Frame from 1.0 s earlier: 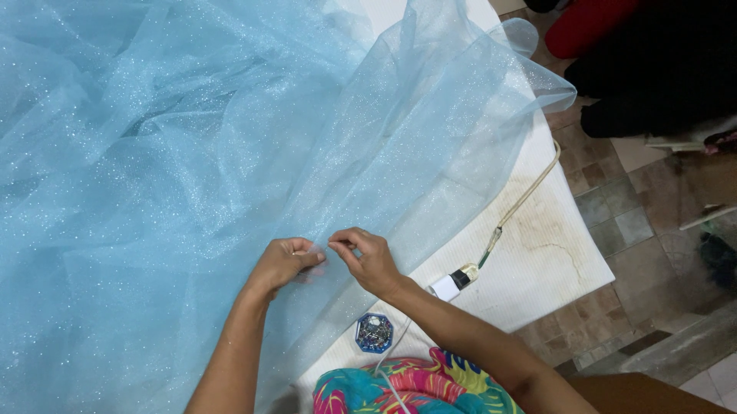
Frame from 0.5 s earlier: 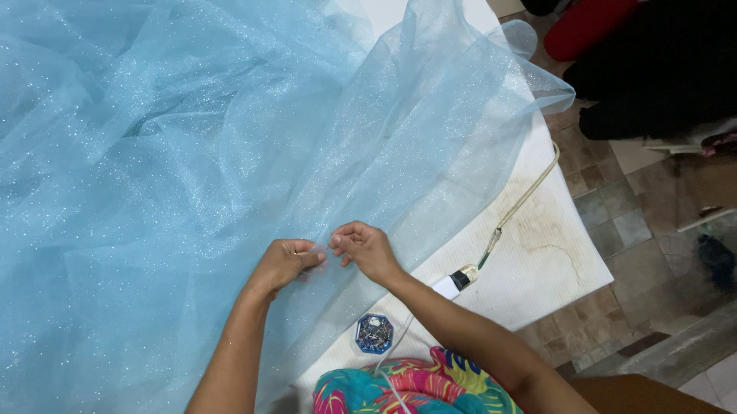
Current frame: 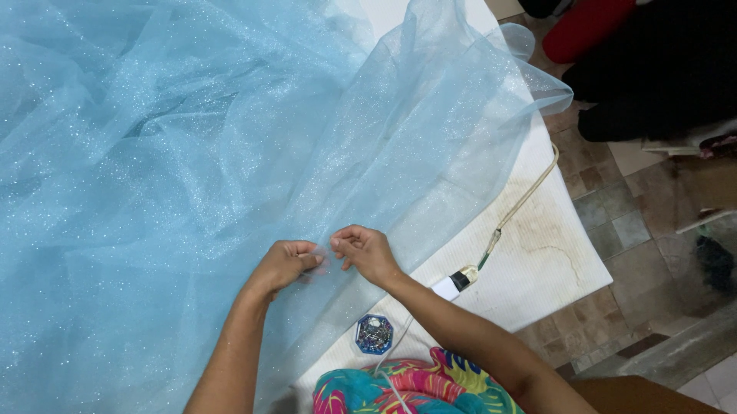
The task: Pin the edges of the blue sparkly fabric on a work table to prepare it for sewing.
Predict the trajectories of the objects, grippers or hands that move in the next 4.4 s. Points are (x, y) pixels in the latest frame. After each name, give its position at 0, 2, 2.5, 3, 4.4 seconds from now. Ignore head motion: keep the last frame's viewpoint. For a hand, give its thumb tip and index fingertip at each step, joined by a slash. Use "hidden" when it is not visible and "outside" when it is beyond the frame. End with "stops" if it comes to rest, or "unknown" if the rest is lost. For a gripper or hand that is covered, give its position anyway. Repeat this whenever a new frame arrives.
blue sparkly tulle fabric: (219, 175) (226, 145) (206, 159) (111, 231) (132, 247)
right hand: (333, 243)/(331, 241) (453, 104)/(432, 98) (496, 74)/(496, 69) (386, 144)/(389, 147) (275, 290)/(260, 278)

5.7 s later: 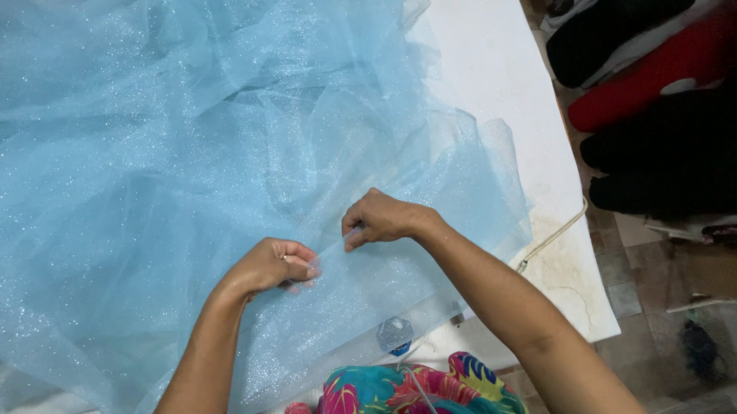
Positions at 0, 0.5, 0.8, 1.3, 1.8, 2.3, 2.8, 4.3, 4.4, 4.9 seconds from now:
blue sparkly tulle fabric: (236, 184) (239, 180) (242, 177) (254, 176) (254, 180) (255, 180) (254, 180) (264, 168) stops
left hand: (314, 278)/(316, 263) (336, 256)/(337, 255) (334, 256)/(336, 256) (316, 256)/(326, 263) (317, 265)/(324, 265) (322, 274)/(323, 263) (319, 265)/(321, 264) (335, 258)/(335, 253) stops
right hand: (345, 251)/(348, 243) (349, 246)/(352, 241) (362, 297)/(361, 294) (398, 345)/(409, 344) (395, 347)/(403, 344) (393, 344)/(398, 341) (392, 345)/(396, 342) (349, 242)/(352, 239) stops

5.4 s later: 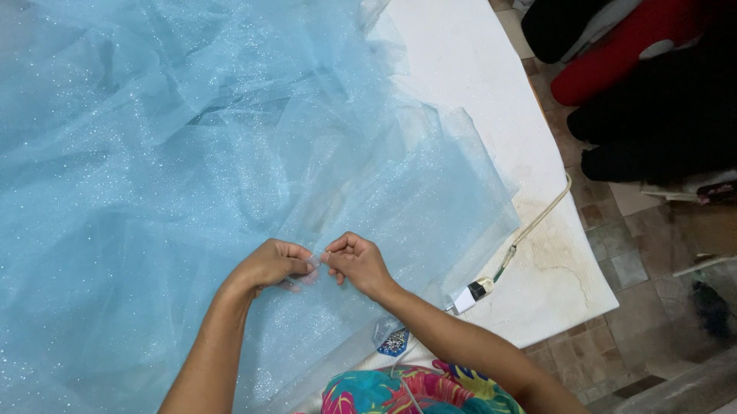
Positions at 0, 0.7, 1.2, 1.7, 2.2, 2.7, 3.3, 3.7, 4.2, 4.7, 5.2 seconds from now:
blue sparkly tulle fabric: (228, 190) (227, 186) (229, 185) (246, 188) (281, 184) (265, 169) (274, 153) (272, 149) (278, 148) stops
left hand: (312, 270)/(318, 265) (308, 272)/(313, 270) (311, 274)/(317, 271) (305, 272)/(314, 262) (332, 266)/(333, 261) (347, 238)/(348, 233) (357, 228)/(361, 222) (362, 220)/(364, 214) (370, 196)/(372, 202) stops
right hand: (326, 258)/(328, 253) (328, 257)/(328, 254) (327, 254)/(326, 251) (353, 258)/(345, 245) (400, 349)/(403, 353) (396, 341)/(401, 345) (423, 299)/(424, 300) (506, 173)/(494, 170) (476, 132)/(480, 128) (466, 138)/(480, 125) (501, 128)/(500, 132)

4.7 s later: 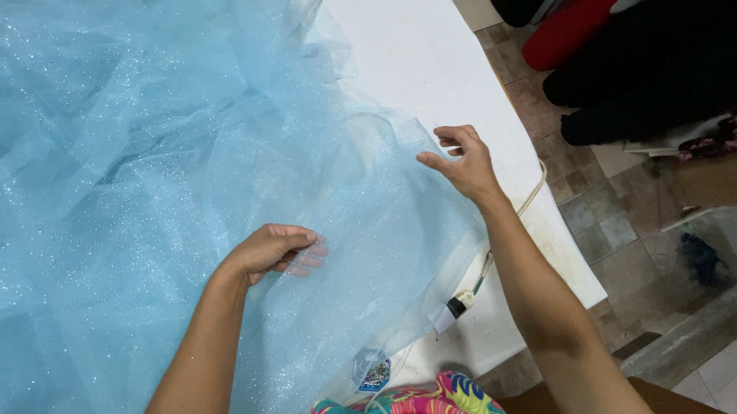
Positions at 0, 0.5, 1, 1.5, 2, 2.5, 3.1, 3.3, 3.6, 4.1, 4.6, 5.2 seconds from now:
sewing pin: hidden hidden hidden hidden hidden hidden (350, 228) (354, 222) (350, 215) (346, 215) (349, 209) (351, 208)
left hand: (316, 238)/(323, 241) (315, 238)/(324, 241) (316, 239)/(324, 242) (319, 243)/(322, 246) (328, 248)/(328, 244) (332, 238)/(331, 234) (334, 236)/(337, 231) (337, 235)/(339, 230) (337, 236)/(339, 228) (336, 238)/(338, 224) (343, 231)/(344, 223) (346, 227)/(349, 224)
right hand: (422, 154)/(436, 136) (457, 141)/(457, 144) (465, 132)/(465, 135) (446, 129)/(454, 121) (479, 128)/(492, 103) (432, 185)/(431, 172) (360, 229)/(361, 224) (359, 221)/(359, 218) (355, 213)/(355, 210) (351, 213)/(352, 210) (354, 206)/(352, 207) (356, 201)/(355, 204)

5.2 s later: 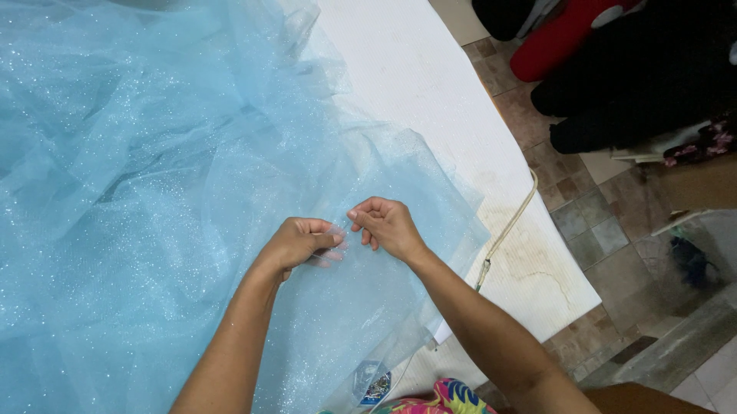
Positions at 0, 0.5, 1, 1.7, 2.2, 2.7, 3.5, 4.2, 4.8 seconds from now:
right hand: (352, 214)/(351, 216) (351, 216)/(350, 217) (353, 223)/(354, 221) (353, 212)/(352, 218) (352, 212)/(352, 218) (350, 218)/(352, 221) (345, 230)/(349, 229) (349, 218)/(353, 223) (347, 221)/(350, 222)

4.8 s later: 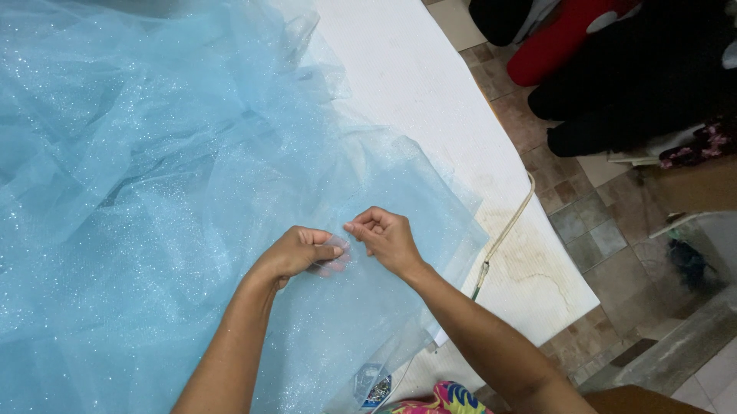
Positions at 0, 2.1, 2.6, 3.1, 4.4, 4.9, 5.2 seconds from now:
blue sparkly tulle fabric: (205, 213) (67, 378) (82, 306) (127, 289) (115, 285) (131, 298) (127, 309)
right hand: (347, 226)/(350, 227) (581, 106)/(570, 114) (349, 311)/(356, 306) (364, 340)/(375, 328) (346, 295)/(342, 281) (368, 403)/(365, 389) (379, 390)/(376, 385)

